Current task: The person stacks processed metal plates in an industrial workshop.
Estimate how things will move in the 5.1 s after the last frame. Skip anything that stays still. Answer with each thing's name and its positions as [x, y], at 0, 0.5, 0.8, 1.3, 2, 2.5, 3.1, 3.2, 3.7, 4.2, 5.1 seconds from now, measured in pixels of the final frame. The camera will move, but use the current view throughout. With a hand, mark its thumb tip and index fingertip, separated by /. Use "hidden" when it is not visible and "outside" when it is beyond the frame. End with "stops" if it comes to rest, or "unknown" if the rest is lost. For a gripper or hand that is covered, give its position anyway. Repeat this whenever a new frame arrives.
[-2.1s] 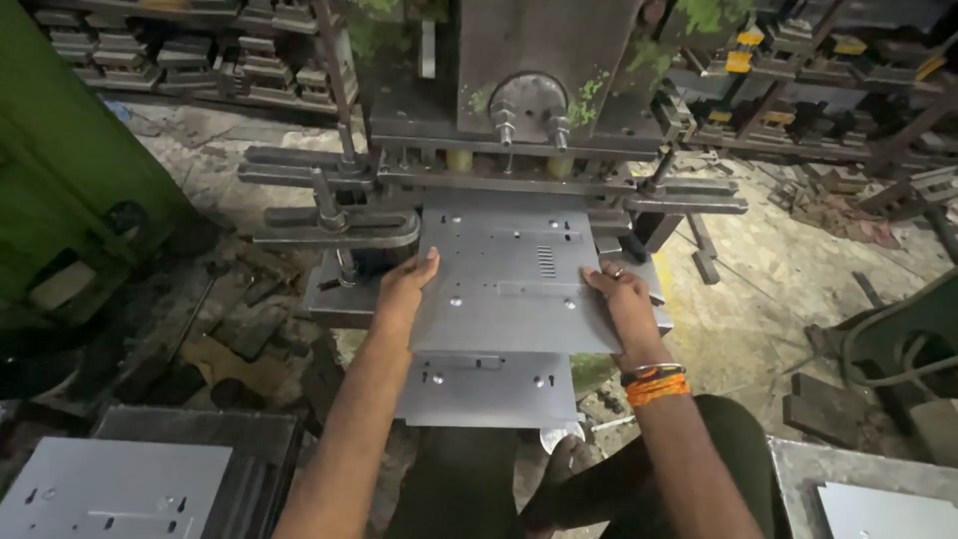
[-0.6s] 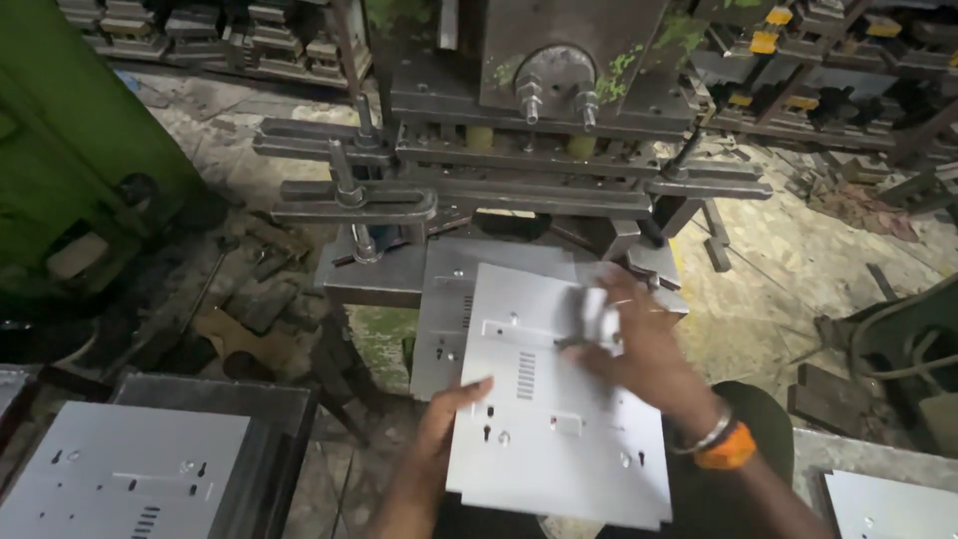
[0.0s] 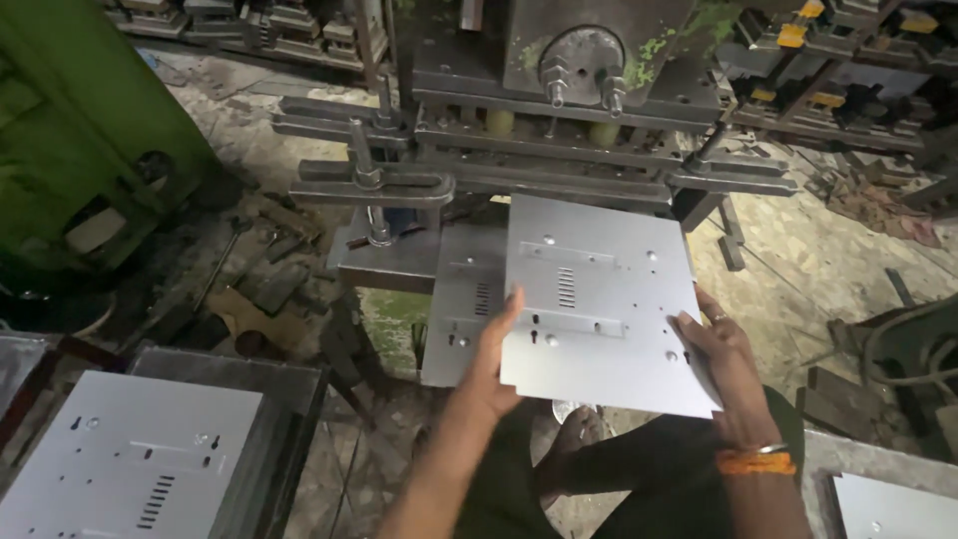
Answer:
perforated silver metal plate: [603, 304] [545, 251] [539, 252] [532, 248] [532, 254] [519, 314] [513, 370] stops
perforated silver metal plate: [132, 464] [132, 464] [132, 464] [132, 464] [132, 464] [132, 464] [129, 502] [129, 507] [114, 477] [458, 372] [538, 250]
left hand: [495, 283]/[557, 276] [482, 239]/[489, 252] [473, 232]/[476, 246] [465, 229]/[469, 241] [470, 229]/[471, 239] [425, 291]/[412, 282] [135, 385]/[101, 391] [98, 394]/[34, 411] [54, 373]/[8, 411] [379, 301]/[386, 305] [477, 228]/[482, 226]
right hand: [678, 319]/[681, 291] [618, 256]/[605, 245] [613, 253]/[601, 242] [604, 247]/[594, 236] [603, 251]/[595, 242] [587, 317]/[595, 307] [281, 512]/[239, 453] [259, 533]/[216, 468] [286, 497]/[231, 435] [571, 348]/[541, 351] [612, 241]/[602, 230]

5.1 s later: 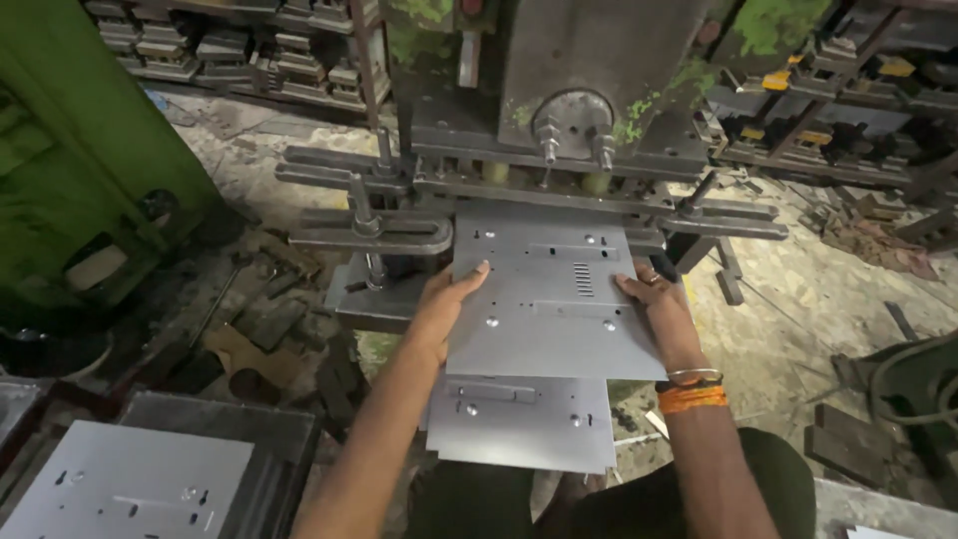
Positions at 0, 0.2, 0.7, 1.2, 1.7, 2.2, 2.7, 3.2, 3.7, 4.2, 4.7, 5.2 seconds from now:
perforated silver metal plate: [549, 293] [546, 292] [546, 288] [543, 289] [556, 342] [560, 405] [552, 363] [551, 280] [547, 276] [549, 279] [542, 309] [514, 400]
left hand: [485, 267]/[490, 263] [480, 261]/[482, 262] [478, 258]/[483, 260] [471, 257]/[476, 259] [410, 298]/[493, 315] [491, 380]/[509, 366] [464, 351]/[505, 338] [504, 259]/[508, 268] [494, 262]/[493, 270] [485, 260]/[483, 267] [413, 279]/[422, 280] [268, 357]/[253, 348]
right hand: [622, 280]/[611, 267] [621, 280]/[616, 275] [616, 280]/[607, 268] [609, 276]/[600, 275] [600, 311]/[616, 308] [515, 385]/[520, 291] [635, 365]/[635, 345] [637, 289]/[629, 271] [625, 283]/[614, 270] [619, 283]/[610, 278] [622, 313]/[611, 294] [512, 365]/[499, 342]

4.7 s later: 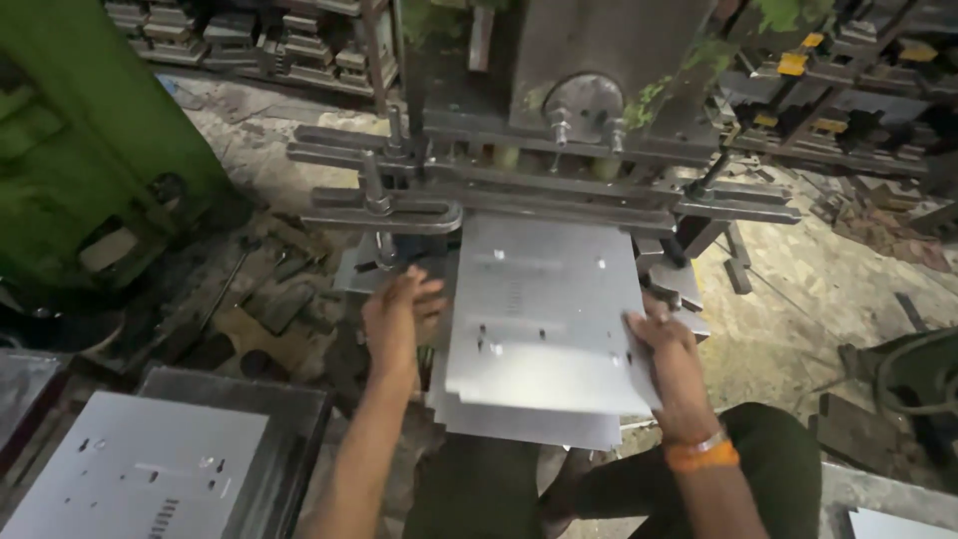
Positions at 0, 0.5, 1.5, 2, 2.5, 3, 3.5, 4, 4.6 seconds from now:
perforated silver metal plate: [548, 311] [517, 412] stops
perforated silver metal plate: [144, 476] [144, 476] [150, 481] [494, 379] [544, 323] [565, 274] [554, 273] [550, 279] [546, 318]
left hand: [413, 274]/[423, 275] [264, 351]/[250, 342] [65, 357]/[66, 401] [381, 335]/[418, 339] [488, 329]/[486, 321] [504, 260]/[510, 261] [486, 259]/[492, 265] [483, 259]/[490, 266] [419, 299]/[502, 304]
right hand: [629, 313]/[617, 293] [514, 365]/[501, 341] [271, 512]/[320, 411] [580, 386]/[586, 382] [630, 336]/[623, 335] [644, 285]/[632, 285] [632, 282]/[624, 288] [628, 280]/[622, 285] [616, 302]/[614, 292]

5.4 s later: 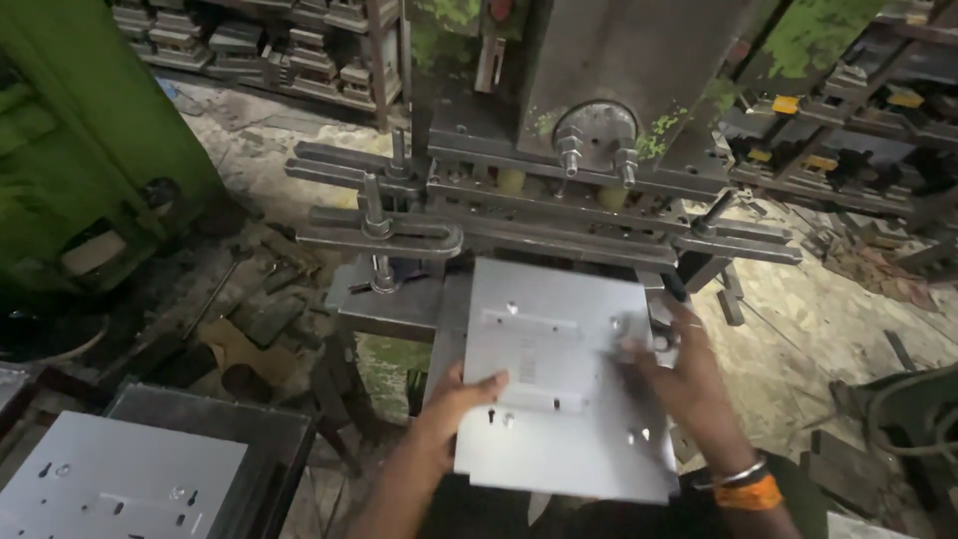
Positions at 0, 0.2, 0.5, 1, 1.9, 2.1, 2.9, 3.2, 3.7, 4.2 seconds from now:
perforated silver metal plate: [561, 377] [559, 322] [554, 308] [548, 303] [521, 379] [501, 390] stops
perforated silver metal plate: [123, 484] [123, 484] [123, 484] [123, 484] outside outside outside [202, 486] [527, 355] [569, 307]
left hand: [509, 381]/[509, 364] [501, 317]/[512, 313] [482, 281]/[504, 280] [428, 293]/[455, 296] [84, 422]/[45, 459] [84, 428]/[47, 458] [43, 406]/[17, 452] [105, 375]/[85, 413] [470, 364]/[466, 346] [503, 294]/[513, 299]
right hand: [620, 350]/[637, 316] [639, 335]/[622, 337] [630, 311]/[617, 310] [622, 305]/[613, 308] [598, 386]/[591, 372] [565, 368]/[582, 333] outside/[216, 491] [308, 510]/[311, 485] [621, 371]/[629, 357] [647, 319]/[636, 304]

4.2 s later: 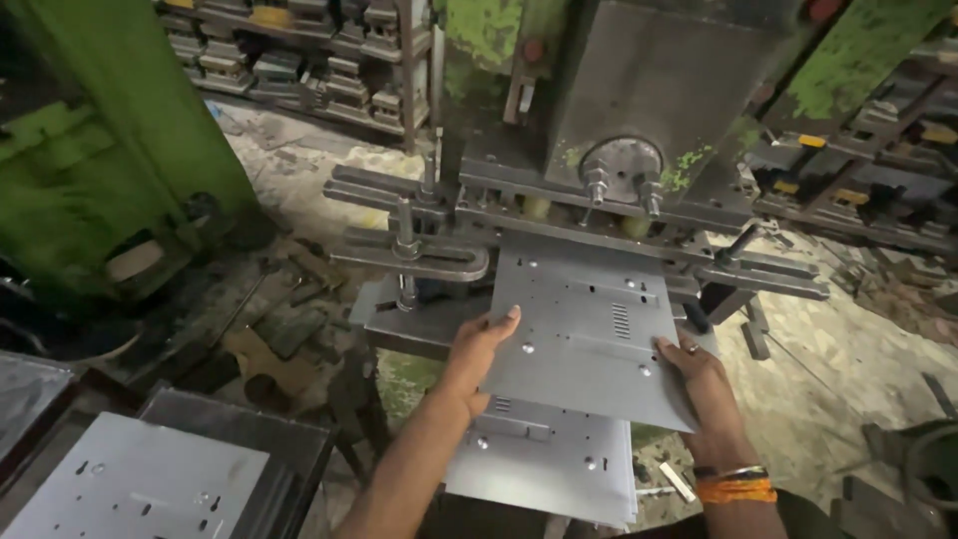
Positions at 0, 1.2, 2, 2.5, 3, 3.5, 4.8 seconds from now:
perforated silver metal plate: [584, 326] [574, 335] [600, 474] [585, 351] [577, 332] [571, 333] [553, 403]
left hand: [517, 311]/[527, 317] [506, 315]/[507, 310] [500, 437]/[531, 444] [528, 343]/[538, 354] [517, 294]/[526, 304] [511, 293]/[517, 305] [129, 415]/[59, 429]
right hand: [661, 343]/[651, 328] [645, 346]/[642, 339] [553, 427]/[551, 338] [659, 362]/[652, 373] [656, 338]/[651, 327] [645, 334]/[647, 341] outside/[233, 526]

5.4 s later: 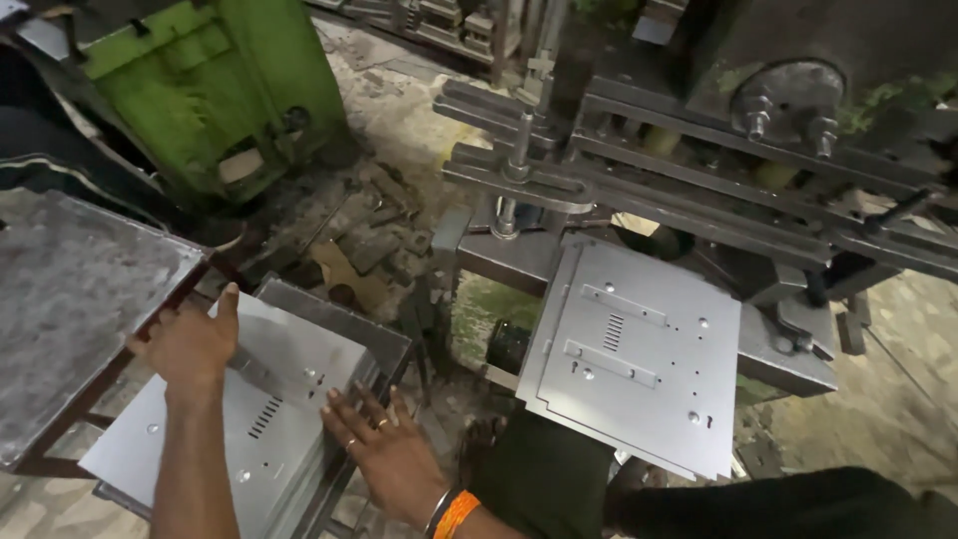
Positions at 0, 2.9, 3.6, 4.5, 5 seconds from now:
perforated silver metal plate: [229, 415] [669, 344] [698, 274] [696, 277] [703, 291]
left hand: [232, 293]/[189, 312] [517, 360]/[539, 387] [638, 247]/[638, 259] [635, 242]/[625, 261] [633, 252]/[652, 266]
right hand: [371, 472]/[328, 409] [773, 401]/[771, 384] [795, 315]/[801, 288] [781, 313]/[791, 282] [781, 326]/[782, 312]

